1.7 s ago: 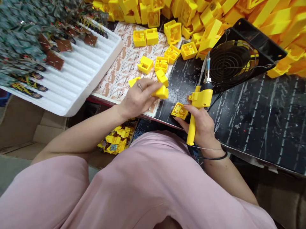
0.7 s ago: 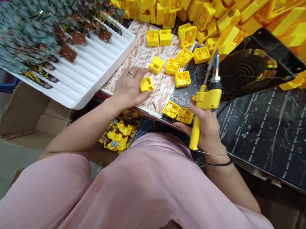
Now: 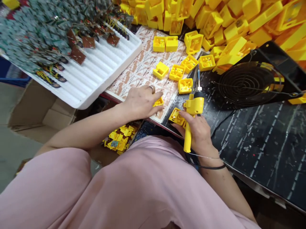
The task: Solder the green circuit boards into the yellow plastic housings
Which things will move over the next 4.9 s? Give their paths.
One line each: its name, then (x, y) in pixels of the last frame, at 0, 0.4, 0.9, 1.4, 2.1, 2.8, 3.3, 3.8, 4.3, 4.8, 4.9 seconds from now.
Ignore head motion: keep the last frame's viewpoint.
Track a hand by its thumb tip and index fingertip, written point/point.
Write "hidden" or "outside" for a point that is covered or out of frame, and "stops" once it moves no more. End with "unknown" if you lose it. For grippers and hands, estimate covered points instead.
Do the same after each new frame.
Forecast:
yellow soldering gun: (194, 106) (206, 109) (206, 108) (204, 107) (203, 107) (183, 95) (223, 122) (219, 134) (193, 134) (191, 133) (202, 134)
yellow plastic housing: (158, 102) (168, 112) stops
green circuit board with wires: hidden hidden (99, 14) (119, 49) (143, 93) (143, 91) stops
left hand: (163, 107)/(160, 95) (137, 63)/(143, 56) (108, 7)/(100, 3) unknown
right hand: (176, 123)/(179, 112) (181, 120)/(187, 110) (184, 118)/(187, 109) (183, 118)/(186, 108) (177, 122)/(182, 113) (164, 118)/(166, 104) (214, 142)/(256, 111) (217, 140)/(236, 125) (192, 148)/(197, 146) (195, 151)/(197, 152) (200, 151)/(200, 152)

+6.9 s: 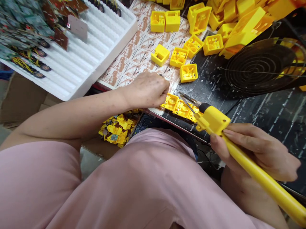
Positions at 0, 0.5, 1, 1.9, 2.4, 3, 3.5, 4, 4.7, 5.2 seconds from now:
yellow soldering gun: (214, 121) (213, 118) (202, 125) (223, 110) (236, 101) (198, 88) (222, 93) (266, 136) (196, 126) (207, 128)
yellow plastic housing: (195, 114) (195, 114) (195, 114) (195, 114) (195, 114) (188, 109) (198, 112) (202, 112) stops
yellow plastic housing: (170, 102) (170, 102) (170, 102) (170, 102) (170, 102) (170, 102) (159, 101) (162, 100) hidden hidden
left hand: (160, 95)/(160, 97) (162, 94)/(159, 96) (157, 101)/(157, 102) (158, 103)/(154, 105) (154, 85)/(156, 84) (143, 80)/(145, 83) (162, 91)/(164, 95) (164, 99)/(163, 102) stops
right hand: (204, 133)/(213, 133) (206, 128)/(229, 112) (202, 136)/(213, 127) unknown

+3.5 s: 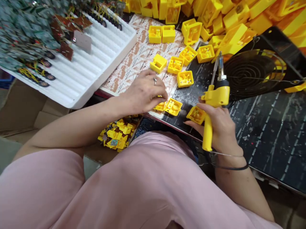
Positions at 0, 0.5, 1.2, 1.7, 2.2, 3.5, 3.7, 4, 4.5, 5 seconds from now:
yellow soldering gun: (217, 97) (258, 135) (196, 128) (206, 129) (211, 124) (216, 122) (217, 122) (201, 122) (208, 122) (205, 120)
left hand: (163, 96)/(164, 100) (164, 103)/(163, 106) (166, 103)/(163, 106) (166, 104)/(164, 107) (166, 100)/(165, 104) (169, 98)/(165, 102) stops
right hand: (188, 121)/(195, 108) outside/(248, 115) (194, 136)/(205, 142) (210, 141)/(213, 145) (210, 134)/(226, 123) unknown

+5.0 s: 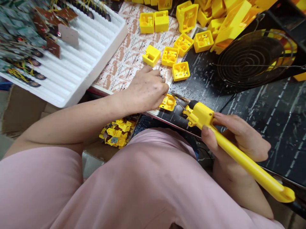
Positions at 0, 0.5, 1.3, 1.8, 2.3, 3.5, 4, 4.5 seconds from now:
yellow soldering gun: (200, 116) (210, 110) (223, 102) (221, 100) (192, 94) (206, 99) (220, 105) (222, 102)
yellow plastic housing: (188, 111) (188, 111) (196, 111) (194, 110) hidden (195, 117) (200, 118) (196, 116)
yellow plastic housing: (181, 71) (181, 71) (181, 83) (176, 104) (183, 111) stops
yellow plastic housing: (170, 56) (170, 56) (170, 56) (170, 56) (169, 66) (169, 104) stops
left hand: (163, 93)/(160, 97) (166, 103)/(173, 90) (179, 90)/(193, 82) (172, 112)/(187, 95) (170, 76)/(173, 60) (108, 22)/(114, 29) unknown

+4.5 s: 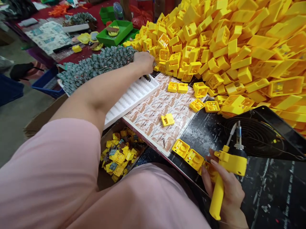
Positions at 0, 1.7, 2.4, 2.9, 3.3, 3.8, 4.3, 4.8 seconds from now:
yellow soldering gun: (232, 163) (226, 160) (234, 159) (216, 154) (212, 164) (208, 177) (208, 178) (225, 184)
yellow plastic housing: (207, 168) (206, 169) (210, 172) (205, 174) (214, 176) stops
left hand: (155, 67)/(155, 64) (160, 70)/(150, 70) (170, 115)/(167, 118) (172, 142)/(173, 143) (174, 142)/(175, 144) (174, 140)/(173, 139) stops
right hand: (203, 163)/(213, 157) (207, 162)/(214, 154) (197, 164)/(208, 157) (189, 167)/(193, 160) unknown

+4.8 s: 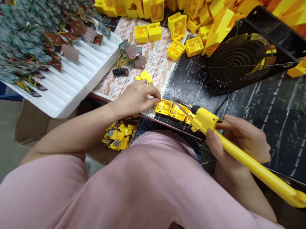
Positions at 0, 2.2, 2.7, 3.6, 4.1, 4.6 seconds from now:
yellow soldering gun: (205, 121) (225, 116) (219, 111) (218, 104) (269, 124) (218, 134)
green circuit board with wires: hidden hidden (71, 13) (157, 97) hidden hidden
left hand: (158, 99)/(158, 100) (124, 60)/(127, 63) outside/(79, 1) (153, 77)/(160, 77) (170, 91)/(170, 92) (165, 106)/(163, 110)
right hand: (203, 127)/(226, 113) (215, 125)/(240, 108) (207, 127)/(237, 109) (185, 120)/(191, 114) (239, 128)/(269, 103) (215, 145)/(229, 141)

